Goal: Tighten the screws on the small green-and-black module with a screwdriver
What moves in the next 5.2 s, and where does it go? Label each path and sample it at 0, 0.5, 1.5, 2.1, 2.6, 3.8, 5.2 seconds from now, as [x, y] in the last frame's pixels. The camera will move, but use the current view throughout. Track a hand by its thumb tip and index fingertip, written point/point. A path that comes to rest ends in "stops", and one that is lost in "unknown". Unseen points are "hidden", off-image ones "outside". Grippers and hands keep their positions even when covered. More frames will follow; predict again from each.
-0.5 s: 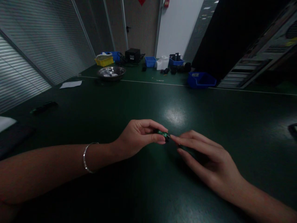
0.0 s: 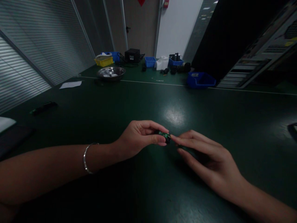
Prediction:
green-handled screwdriver: [184, 148] [186, 144] [179, 146] [181, 146] [187, 143] [187, 147] [187, 152]
small black module housing: [164, 138] [159, 154] [165, 156] [170, 160] [169, 160] [162, 151] [168, 141]
small green circuit board: [164, 136] [165, 141] [167, 149] hidden hidden [177, 152] hidden
left hand: [167, 141]/[168, 132] [165, 156]/[169, 155] [168, 161]/[163, 150] [168, 160]/[169, 156] [165, 153]/[172, 156] [167, 171]/[175, 150] [172, 152]/[175, 139]
right hand: [183, 151]/[169, 137] [184, 148]/[173, 134] [175, 153]/[167, 140] [176, 152]/[168, 135] [189, 146]/[176, 130] [187, 155]/[170, 138] [177, 157]/[172, 133]

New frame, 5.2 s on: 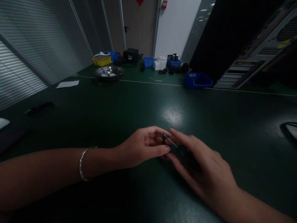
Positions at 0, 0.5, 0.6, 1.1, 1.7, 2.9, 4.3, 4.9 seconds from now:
green-handled screwdriver: [183, 152] [191, 143] [187, 143] [180, 145] [179, 146] [178, 148] [181, 146] [179, 148]
small black module housing: [165, 141] [166, 149] [165, 148] [160, 138] [160, 138] [161, 140] [159, 133] [159, 138]
small green circuit board: hidden hidden hidden [157, 141] [159, 136] [160, 137] [157, 130] [159, 136]
left hand: [169, 152]/[172, 139] [166, 157]/[179, 152] [164, 156]/[176, 151] [160, 135]/[170, 133] [162, 142]/[165, 134] [163, 145]/[166, 137] [160, 136]/[163, 129] [162, 144]/[166, 134]
right hand: [174, 157]/[169, 134] [181, 146]/[182, 125] [181, 146]/[179, 127] [176, 150]/[166, 137] [177, 151]/[167, 138] [176, 152]/[164, 140] [178, 151]/[168, 140] [177, 152]/[165, 140]

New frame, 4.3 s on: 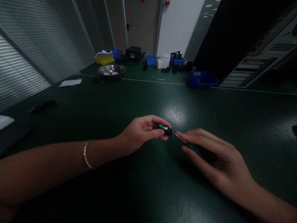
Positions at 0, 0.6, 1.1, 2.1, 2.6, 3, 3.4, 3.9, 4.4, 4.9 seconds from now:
green-handled screwdriver: [190, 145] [187, 147] [187, 147] [188, 144] [180, 148] [198, 142] [194, 145] [192, 145] [196, 146] [191, 141]
small black module housing: [165, 130] [165, 136] [166, 135] [159, 149] [160, 147] [166, 138] [169, 140] [172, 136] [168, 137] [163, 134]
small green circuit board: [164, 128] [165, 133] [165, 133] [165, 152] [167, 152] [178, 140] [175, 144] [176, 141] [169, 139] [162, 134]
left hand: [167, 133]/[170, 126] [169, 143]/[173, 132] [169, 141]/[172, 131] [167, 144]/[170, 138] [167, 168]/[165, 148] [172, 155]/[173, 134] [176, 162]/[175, 135] [177, 144]/[178, 133] [173, 147]/[175, 135] [170, 144]/[178, 132]
right hand: [186, 150]/[176, 138] [185, 151]/[173, 138] [184, 150]/[172, 136] [183, 147]/[173, 136] [172, 157]/[168, 141] [181, 149]/[184, 132] [178, 152]/[182, 137] [179, 150]/[181, 139] [185, 149]/[186, 132] [187, 146]/[181, 132]

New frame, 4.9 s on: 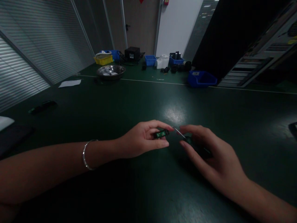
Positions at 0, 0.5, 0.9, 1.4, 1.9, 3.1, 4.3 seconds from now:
green-handled screwdriver: [189, 141] [185, 144] [184, 144] [184, 145] [185, 145] [184, 147] [185, 143]
small black module housing: [161, 134] [162, 132] [161, 133] [165, 136] [166, 131] [163, 135] [157, 152]
small green circuit board: [161, 134] [162, 131] [162, 132] [164, 134] [164, 131] [163, 134] [168, 154]
left hand: [169, 144]/[176, 132] [167, 140]/[171, 130] [168, 141]/[171, 133] [169, 143]/[173, 135] [165, 130]/[169, 127] [169, 144]/[170, 133] [166, 149]/[172, 144]
right hand: [185, 146]/[180, 132] [183, 149]/[172, 139] [183, 150]/[171, 140] [181, 150]/[170, 138] [181, 151]/[173, 137] [181, 151]/[171, 142] [182, 147]/[172, 137]

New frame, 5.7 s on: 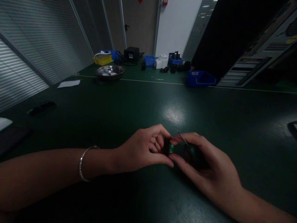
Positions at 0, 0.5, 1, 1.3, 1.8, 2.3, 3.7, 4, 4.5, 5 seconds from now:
green-handled screwdriver: [191, 149] [193, 152] [198, 155] [193, 148] [184, 145] [184, 146] [186, 147] [185, 147] [184, 148] [183, 148]
small black module housing: [167, 147] [168, 145] [169, 145] [164, 138] [163, 134] [161, 134] [165, 132] [164, 138] [160, 135] [161, 137]
small green circuit board: [171, 148] [172, 147] [171, 146] [165, 138] [162, 135] [161, 134] [165, 131] [164, 137] [161, 134] [161, 136]
left hand: [177, 172]/[173, 143] [177, 163]/[175, 142] [174, 152]/[176, 142] [167, 145]/[170, 136] [166, 142]/[172, 129] [165, 141]/[170, 132] [165, 133]/[170, 126] [168, 148]/[170, 134] [168, 145]/[169, 135] [167, 146]/[171, 137]
right hand: [175, 155]/[174, 144] [178, 155]/[175, 142] [181, 160]/[179, 147] [183, 152]/[181, 133] [183, 151]/[170, 139] [182, 151]/[169, 138] [182, 151]/[174, 137] [182, 152]/[173, 138] [182, 152]/[167, 140] [181, 154]/[168, 142]

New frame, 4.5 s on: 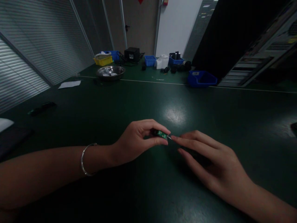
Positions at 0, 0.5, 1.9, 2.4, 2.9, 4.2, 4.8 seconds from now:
green-handled screwdriver: [186, 148] [185, 149] [183, 150] [186, 147] [190, 153] [191, 147] [186, 146]
small black module housing: [161, 135] [162, 138] [159, 154] [162, 145] [169, 148] [166, 143] [162, 134]
small green circuit board: [162, 134] [162, 136] [173, 158] [174, 147] [174, 150] hidden [163, 133]
left hand: [169, 145]/[171, 135] [168, 146]/[172, 137] [165, 182]/[167, 151] [168, 165]/[168, 143] [177, 174]/[173, 144] [170, 141]/[175, 137] [166, 140]/[171, 133]
right hand: [184, 152]/[168, 140] [183, 155]/[169, 142] [180, 157]/[172, 149] [179, 154]/[177, 145] [178, 157]/[180, 150] [185, 150]/[179, 137] [183, 150]/[172, 138]

